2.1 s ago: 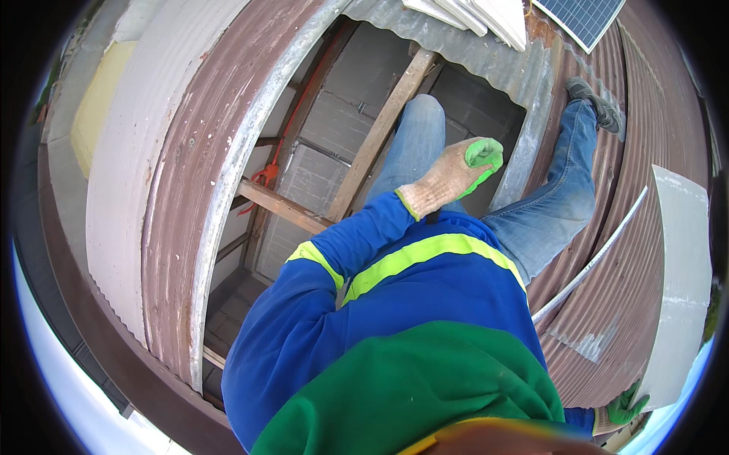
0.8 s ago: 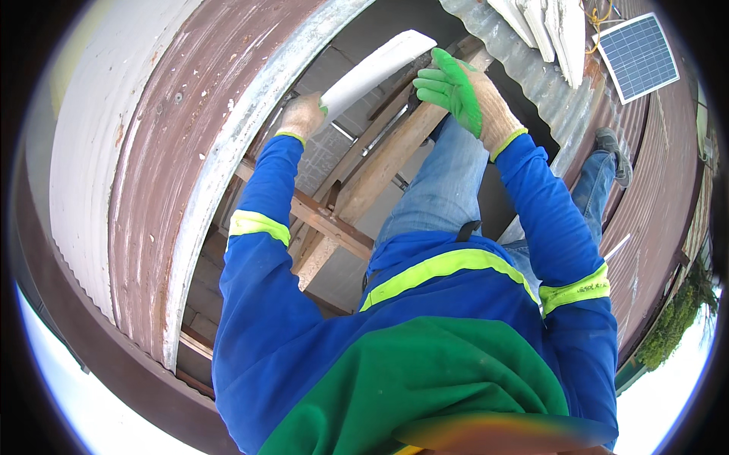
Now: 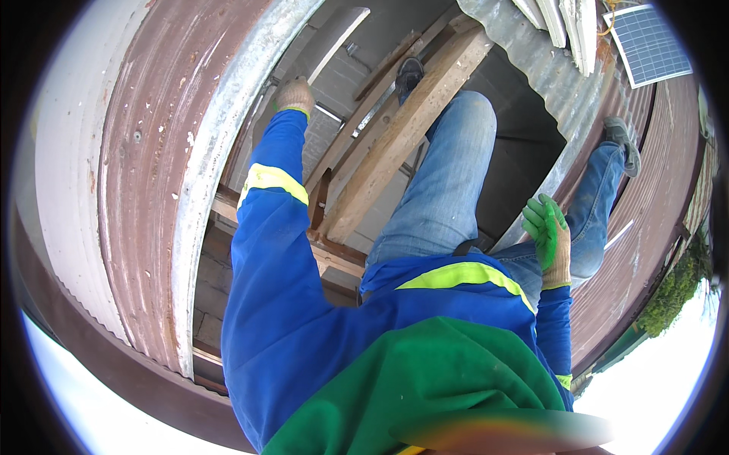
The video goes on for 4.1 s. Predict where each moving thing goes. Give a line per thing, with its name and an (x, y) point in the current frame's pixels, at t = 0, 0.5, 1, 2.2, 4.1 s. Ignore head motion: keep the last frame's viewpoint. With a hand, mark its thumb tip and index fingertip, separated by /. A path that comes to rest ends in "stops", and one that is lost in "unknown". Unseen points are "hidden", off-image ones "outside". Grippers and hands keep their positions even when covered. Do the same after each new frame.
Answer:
long thin metal strip: (609, 242) (609, 242) (609, 242) (582, 269) (391, 137)
left hand: (304, 89)/(301, 86) (380, 118)/(367, 113) (468, 22)/outside (460, 136)/(449, 100) (358, 99)/(361, 93)
right hand: (552, 209)/(542, 196) (534, 210)/(527, 199) (526, 205)/(522, 193) (521, 302)/(529, 304) (447, 196)/(431, 167)

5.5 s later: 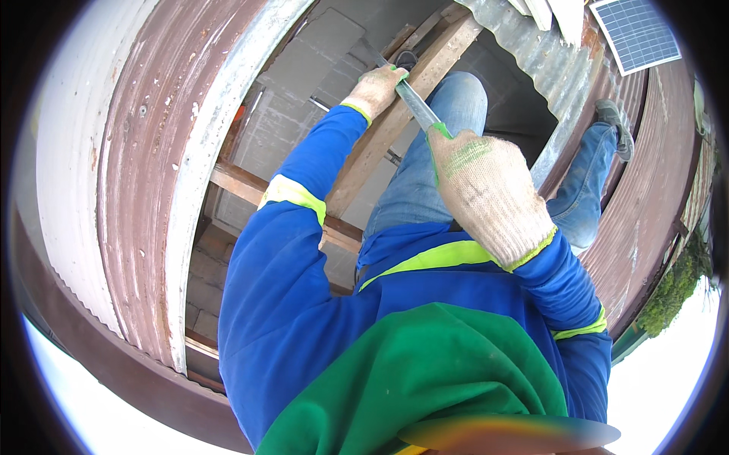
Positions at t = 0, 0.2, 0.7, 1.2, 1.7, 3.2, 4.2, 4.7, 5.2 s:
long thin metal strip: (415, 104) (403, 97) (403, 98) (552, 187) (599, 240) (571, 270) (625, 207) stops
grey-white ceiling panel with a streak: (568, 17) (568, 17) (568, 17) (568, 17) (568, 17) outside (638, 237) (594, 240) (524, 149)
left hand: (395, 85)/(403, 77) (388, 84)/(396, 77) (385, 78)/(392, 73) (491, 135)/(509, 123) (603, 275)/(630, 268) unknown
right hand: (455, 169)/(446, 137) (431, 145)/(423, 119) (431, 146)/(430, 127) (624, 359)/(645, 329) (580, 337)/(586, 332) (564, 261)/(574, 262) (669, 351)/(676, 332) (651, 305)/(652, 289) (570, 171)/(569, 169)

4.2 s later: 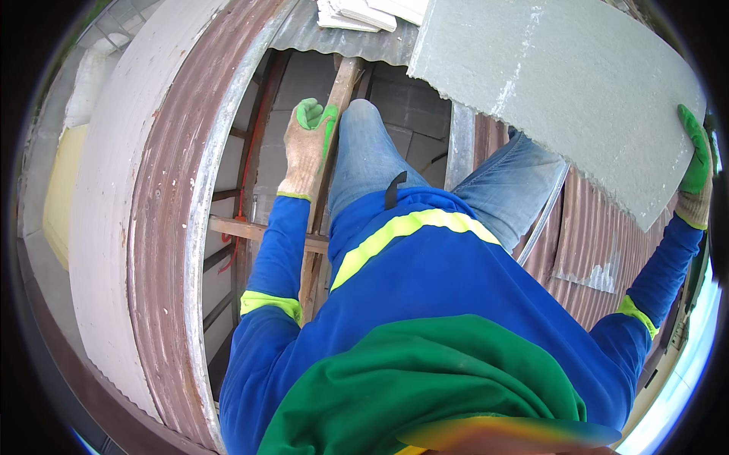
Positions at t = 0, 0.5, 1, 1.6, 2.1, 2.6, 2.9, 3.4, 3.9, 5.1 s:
grey-white ceiling panel with a streak: (564, 85) (523, 116) (437, 113) (395, 140) (400, 175) (377, 176) (382, 135) (382, 135) (382, 135) hidden
grey-white ceiling panel with jagged edge: (396, 8) (396, 8) (396, 8) (396, 8) (396, 8) (396, 8) (396, 8) outside outside outside
left hand: (339, 118)/(320, 107) (338, 134)/(316, 129) (336, 130)/(316, 121) (328, 144)/(310, 132) (330, 141)/(310, 130) (332, 139)/(309, 131) (332, 141)/(311, 131) (338, 135)/(317, 130) (343, 135)/(323, 129) (341, 107)/(311, 96)
right hand: (680, 114)/(669, 96) (597, 87)/(599, 90) (456, 90)/(466, 95) (411, 142)/(419, 145) (409, 175)/(414, 179) (385, 221)/(386, 219) (400, 141)/(395, 142) (419, 19)/(425, 21) (422, 12)/(440, 23) (535, 27)/(522, 22)

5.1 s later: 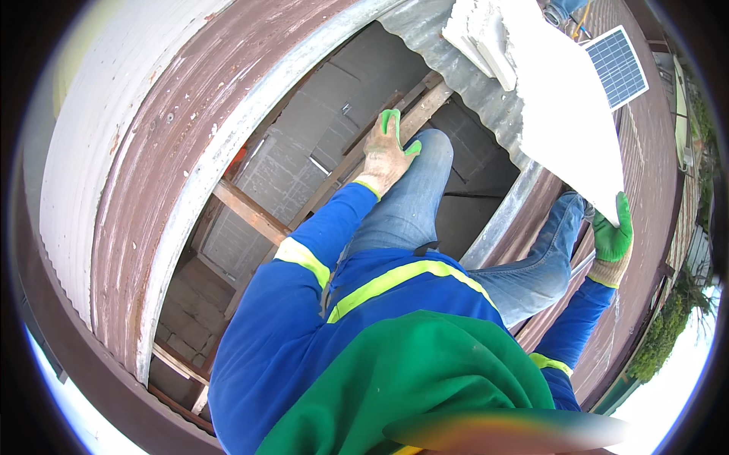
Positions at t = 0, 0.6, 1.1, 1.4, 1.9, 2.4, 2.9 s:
grey-white ceiling panel with jagged edge: (567, 105) (465, 179) (467, 268) (526, 237) (260, 58) (338, 116) (306, 121)
left hand: (414, 143)/(392, 110) (433, 244)/(464, 183) (366, 277)/(421, 244) (355, 302)/(443, 255) (144, 41)/outside (327, 122)/(317, 106) (313, 141)/(306, 139)
right hand: (623, 205)/(617, 190) (560, 196)/(543, 176) (591, 269)/(550, 225) (662, 282)/(601, 198) (555, 247)/(531, 215) (512, 239)/(501, 227) (537, 255)/(535, 248)

